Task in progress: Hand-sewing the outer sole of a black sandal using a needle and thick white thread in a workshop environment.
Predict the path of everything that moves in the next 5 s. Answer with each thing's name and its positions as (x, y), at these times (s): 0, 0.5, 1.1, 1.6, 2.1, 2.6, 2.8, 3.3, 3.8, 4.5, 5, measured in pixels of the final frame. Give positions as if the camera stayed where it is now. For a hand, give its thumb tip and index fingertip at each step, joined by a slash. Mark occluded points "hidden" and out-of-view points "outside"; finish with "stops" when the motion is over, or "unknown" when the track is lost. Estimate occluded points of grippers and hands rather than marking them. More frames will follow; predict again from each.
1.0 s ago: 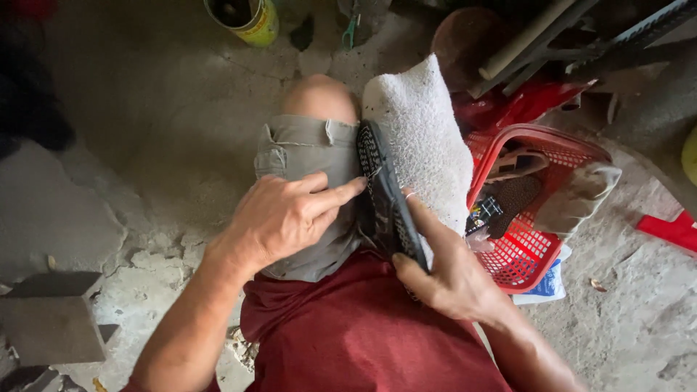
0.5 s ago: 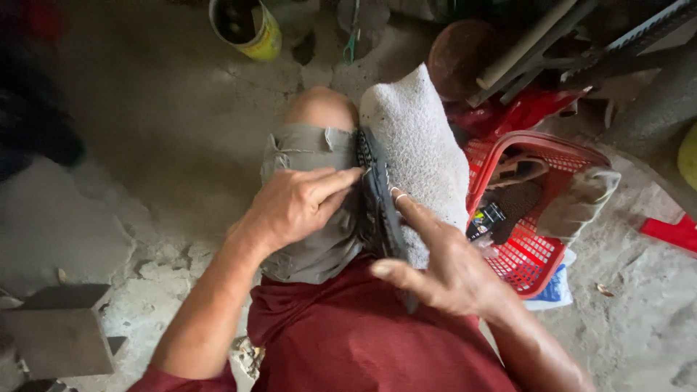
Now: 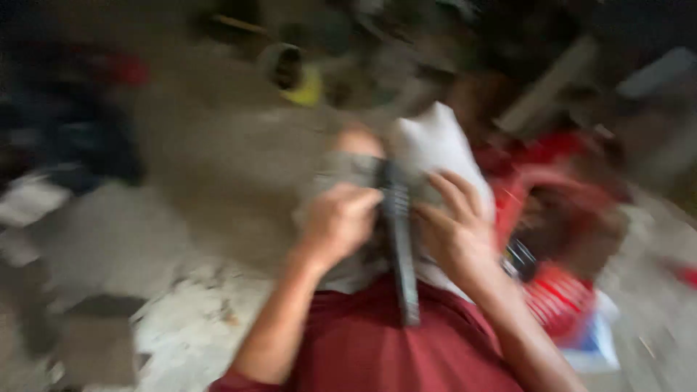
black sandal: (399, 240) (418, 209) (415, 223) (399, 236) (396, 236) (407, 238) (412, 239) (412, 239) (410, 237) (409, 238) (438, 229)
sewing needle (awl): hidden hidden hidden hidden hidden hidden (389, 215) (402, 203) (396, 216) (408, 225) (396, 194)
thick white thread: hidden hidden hidden (358, 198) (347, 211) (347, 211) (347, 211) (396, 217) (401, 204) stops
left hand: (369, 208)/(378, 207) (386, 192)/(401, 181) (382, 209)/(379, 216) (365, 214)/(332, 223) (348, 213)/(347, 233) (388, 236)/(373, 252) (390, 225)/(370, 244) (392, 215)/(390, 214) (388, 223)/(385, 223) (394, 221)/(389, 226) (372, 225)/(384, 202)
right hand: (422, 223)/(419, 204) (439, 194)/(428, 185) (438, 203)/(433, 170) (422, 209)/(422, 180) (455, 252)/(448, 254) (414, 238)/(411, 220) (425, 237)/(419, 229) (426, 233)/(421, 231) (516, 230)/(483, 223) (420, 259)/(427, 249) (467, 251)/(454, 229)

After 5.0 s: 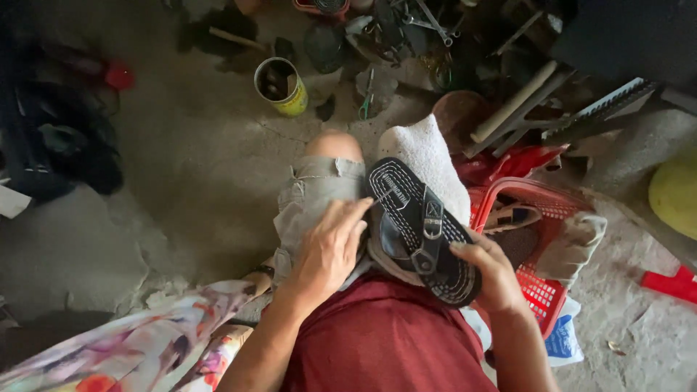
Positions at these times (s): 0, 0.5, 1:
sewing needle (awl): (383, 195) (407, 212) (406, 211)
left hand: (361, 225)/(372, 202) (383, 238)/(400, 221) (383, 236)/(400, 218)

